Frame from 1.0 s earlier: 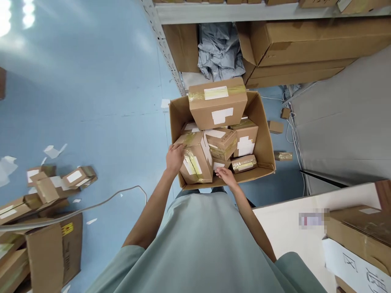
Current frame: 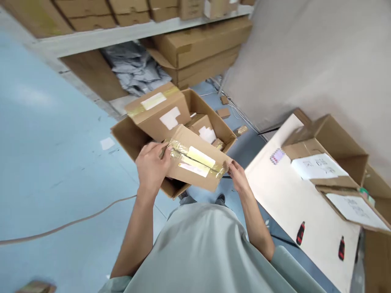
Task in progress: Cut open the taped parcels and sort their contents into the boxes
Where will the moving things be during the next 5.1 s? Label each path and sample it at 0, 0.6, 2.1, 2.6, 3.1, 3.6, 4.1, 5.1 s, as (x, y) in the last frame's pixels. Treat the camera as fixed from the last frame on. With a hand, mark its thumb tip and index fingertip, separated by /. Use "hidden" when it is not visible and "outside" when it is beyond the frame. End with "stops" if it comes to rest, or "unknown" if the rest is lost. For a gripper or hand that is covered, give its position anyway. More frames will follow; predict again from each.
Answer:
small taped parcel with white label: (197, 160) (286, 191) (304, 202) stops
narrow taped parcel with torn labels: hidden hidden (181, 145) (183, 149) (187, 151) (219, 153) (267, 181) (301, 198)
left hand: (170, 147)/(171, 144) (293, 211)/(284, 208) (176, 154)/(174, 154) (173, 155)/(167, 154) (177, 157)/(173, 154) (228, 166)/(221, 159) (300, 214)/(290, 207) (175, 146)/(171, 148)
right hand: (228, 162)/(226, 159) (306, 174)/(309, 169) (192, 152)/(196, 149) (193, 149)/(197, 148) (201, 141)/(199, 140) (260, 148)/(256, 143) (303, 181)/(298, 177) (214, 142)/(211, 138)

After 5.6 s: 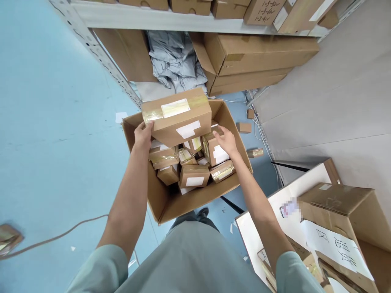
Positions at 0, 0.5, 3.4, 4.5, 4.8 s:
large long parcel with yellow tape: (178, 116) (179, 129) (306, 255) (296, 264) (287, 266)
left hand: (153, 119)/(150, 120) (165, 149)/(158, 140) outside/(321, 280) (310, 269)/(305, 243) (274, 270)/(272, 245)
right hand: (214, 131)/(216, 126) (208, 121)/(219, 111) outside outside outside

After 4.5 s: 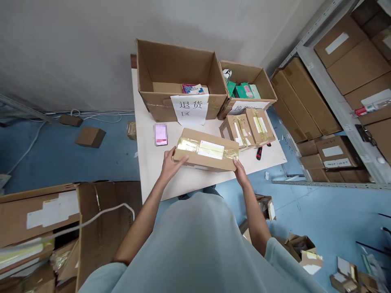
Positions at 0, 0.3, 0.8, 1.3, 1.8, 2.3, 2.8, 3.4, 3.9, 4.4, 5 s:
large long parcel with yellow tape: (206, 151) (207, 159) (203, 160) (198, 168) (193, 169) (194, 162) (197, 161) (205, 160) (213, 159) (181, 169) (185, 167)
left hand: (187, 157)/(176, 146) (186, 188)/(178, 176) (190, 179)/(182, 172) unknown
right hand: (234, 160)/(229, 156) (235, 159)/(229, 159) (221, 174)/(222, 165) (230, 162)/(227, 154) (227, 181)/(222, 167) (226, 176)/(223, 169) (230, 154)/(235, 163) (237, 160)/(233, 159) (247, 158)/(239, 156) (215, 172)/(213, 164) (222, 155)/(221, 153)

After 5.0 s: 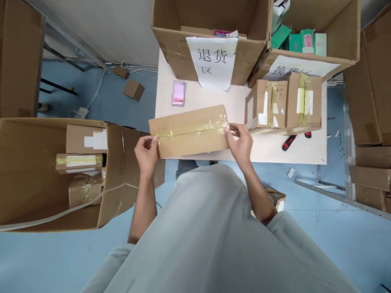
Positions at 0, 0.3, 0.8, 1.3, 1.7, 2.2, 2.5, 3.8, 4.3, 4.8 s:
small taped parcel with white label: (304, 103) (304, 103) (304, 103) (304, 103) (304, 103) (302, 101) (304, 101) (315, 98) stops
narrow taped parcel with torn labels: (268, 106) (268, 106) (268, 106) (268, 106) (268, 106) (268, 106) (271, 103) (277, 102) stops
large long parcel with yellow tape: (190, 133) (204, 147) (196, 134) (191, 132) (184, 129) (184, 127) (184, 127) (184, 127) (192, 127) (204, 125)
red and black utility knife: (288, 142) (288, 142) (288, 142) (288, 142) (288, 142) (288, 142) (288, 142) hidden (248, 144) (212, 107)
left hand: (157, 137)/(154, 139) (172, 147)/(164, 148) (161, 131)/(158, 129) (157, 123)/(149, 114) (207, 119)/(210, 115) (257, 123)/(245, 115) (265, 120)/(254, 117) (260, 123)/(253, 119) (165, 114)/(163, 108) (179, 126)/(168, 106)
right hand: (225, 127)/(227, 125) (241, 146)/(244, 146) (236, 133)/(237, 136) (229, 130)/(231, 132) (264, 147)/(263, 149) (306, 121)/(316, 121) (306, 122)/(308, 120) unknown

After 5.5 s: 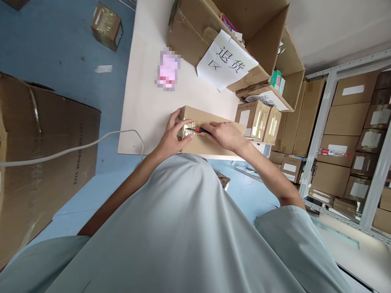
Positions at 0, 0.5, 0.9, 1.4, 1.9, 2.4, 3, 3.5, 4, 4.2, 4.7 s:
large long parcel with yellow tape: (211, 133) (211, 133) (211, 133) (211, 133) (212, 136) (205, 135) (202, 136) (201, 139) (199, 138) (193, 141) (204, 130)
red and black utility knife: (201, 130) (199, 132) (196, 133) (208, 136) (224, 141) (241, 143) (248, 146) (248, 147) (243, 145) (239, 145) (251, 138)
left hand: (196, 136)/(193, 122) (196, 138)/(192, 124) (196, 137)/(192, 124) (195, 139)/(191, 124) (195, 140)/(191, 126) (201, 129)/(193, 121) (216, 132)/(207, 116) (214, 133)/(208, 117) (211, 129)/(202, 113) (197, 125)/(184, 106) (188, 122)/(174, 104)
right hand: (200, 132)/(202, 130) (199, 135)/(202, 131) (205, 135)/(201, 132) (218, 137)/(212, 137) (233, 143)/(227, 141) (245, 144)/(240, 144) (250, 147)/(244, 147) (248, 148)/(242, 147) (240, 145)/(232, 145) (237, 143)/(229, 142) (248, 139)/(241, 138)

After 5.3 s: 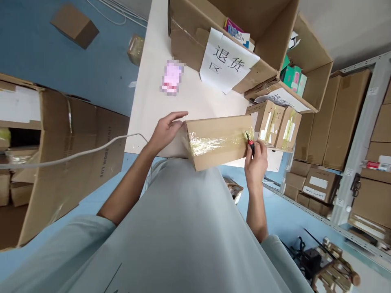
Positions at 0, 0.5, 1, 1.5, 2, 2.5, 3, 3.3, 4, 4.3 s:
red and black utility knife: (250, 144) (211, 153) (195, 155) (193, 155) (194, 153) (194, 152) (191, 146) (193, 157) stops
left hand: (184, 121)/(188, 114) (197, 127)/(198, 124) (195, 131)/(197, 124) (195, 129)/(198, 124) (194, 128)/(198, 124) (194, 128)/(198, 124) (194, 129)/(197, 125) (193, 128)/(198, 124) (191, 126)/(197, 123) (197, 136)/(197, 122)
right hand: (251, 147)/(249, 140) (210, 156)/(209, 151) (195, 163)/(197, 144) (193, 164)/(198, 145) (195, 164)/(199, 143) (195, 164)/(198, 143) (196, 169)/(198, 144) (200, 175)/(199, 153) (201, 183)/(198, 157) (199, 180)/(195, 155)

